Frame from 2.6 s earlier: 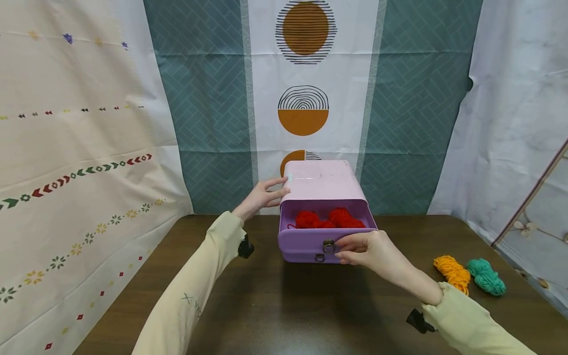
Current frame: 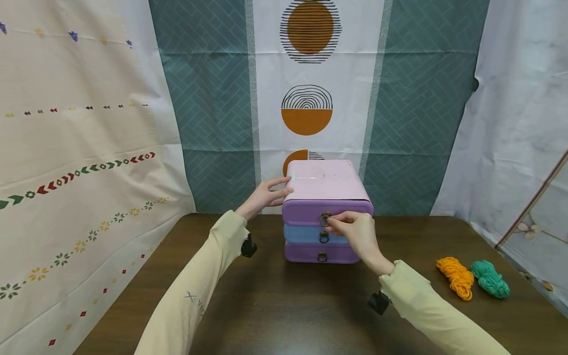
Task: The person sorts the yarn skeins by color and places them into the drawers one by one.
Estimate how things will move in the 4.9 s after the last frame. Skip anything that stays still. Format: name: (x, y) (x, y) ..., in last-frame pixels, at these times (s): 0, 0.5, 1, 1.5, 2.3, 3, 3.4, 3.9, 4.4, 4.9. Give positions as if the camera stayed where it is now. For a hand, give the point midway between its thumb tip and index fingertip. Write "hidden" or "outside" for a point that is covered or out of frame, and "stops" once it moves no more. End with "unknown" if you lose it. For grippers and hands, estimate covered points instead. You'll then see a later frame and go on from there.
right hand: (326, 221) (325, 218) (326, 216) (327, 220) (328, 236) (325, 242) stops

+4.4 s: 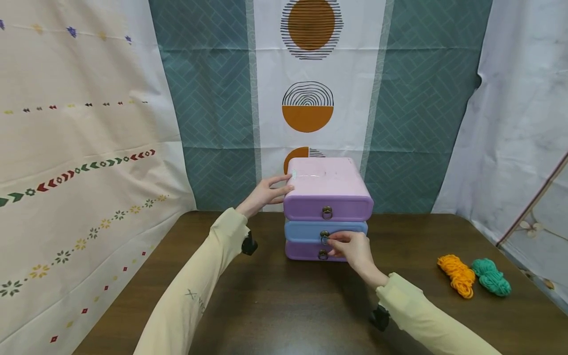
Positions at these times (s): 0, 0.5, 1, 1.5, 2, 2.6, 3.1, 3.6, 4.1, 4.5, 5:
light blue drawer with ring pull: (325, 232) (325, 233) (325, 232) (325, 231) (326, 229) (325, 233) (326, 235) (326, 237) (327, 240) stops
right hand: (326, 241) (326, 239) (325, 236) (325, 236) (325, 237) (326, 243) (327, 246) (328, 250) (328, 253) (329, 256) (328, 261)

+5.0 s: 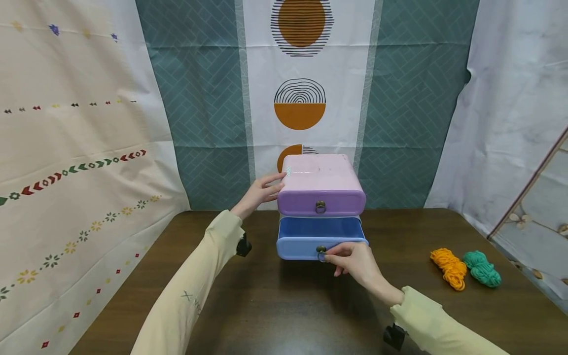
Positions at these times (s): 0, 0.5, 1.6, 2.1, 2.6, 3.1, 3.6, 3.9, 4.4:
right hand: (322, 258) (324, 259) (335, 257) (342, 256) (379, 242) (408, 235) (429, 236) (440, 245) (450, 255)

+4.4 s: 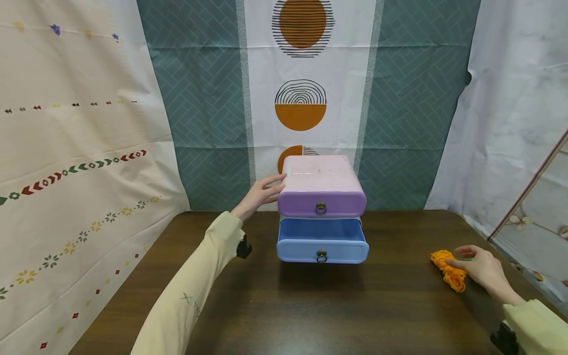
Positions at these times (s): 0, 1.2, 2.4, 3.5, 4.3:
orange yarn skein: (449, 269) (445, 263) (399, 228) (360, 223) (335, 228)
right hand: (451, 257) (449, 259) (402, 225) (362, 221) (336, 226)

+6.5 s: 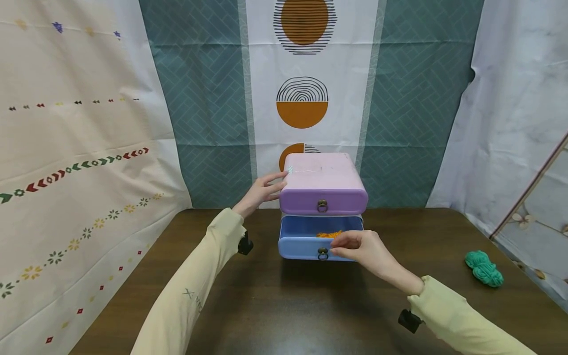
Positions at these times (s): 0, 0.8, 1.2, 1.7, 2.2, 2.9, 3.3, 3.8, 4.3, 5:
light blue drawer with ring pull: (323, 242) (323, 242) (323, 241) (323, 241) (322, 234) (321, 227) stops
right hand: (329, 251) (326, 260) (323, 260) (322, 257) (321, 243) (321, 235) (320, 233) (320, 233) (321, 239) (322, 248)

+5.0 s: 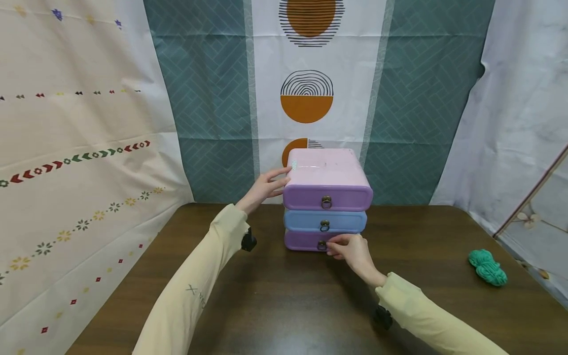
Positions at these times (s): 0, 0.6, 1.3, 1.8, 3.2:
right hand: (325, 245) (323, 248) (321, 249) (323, 251) (325, 263)

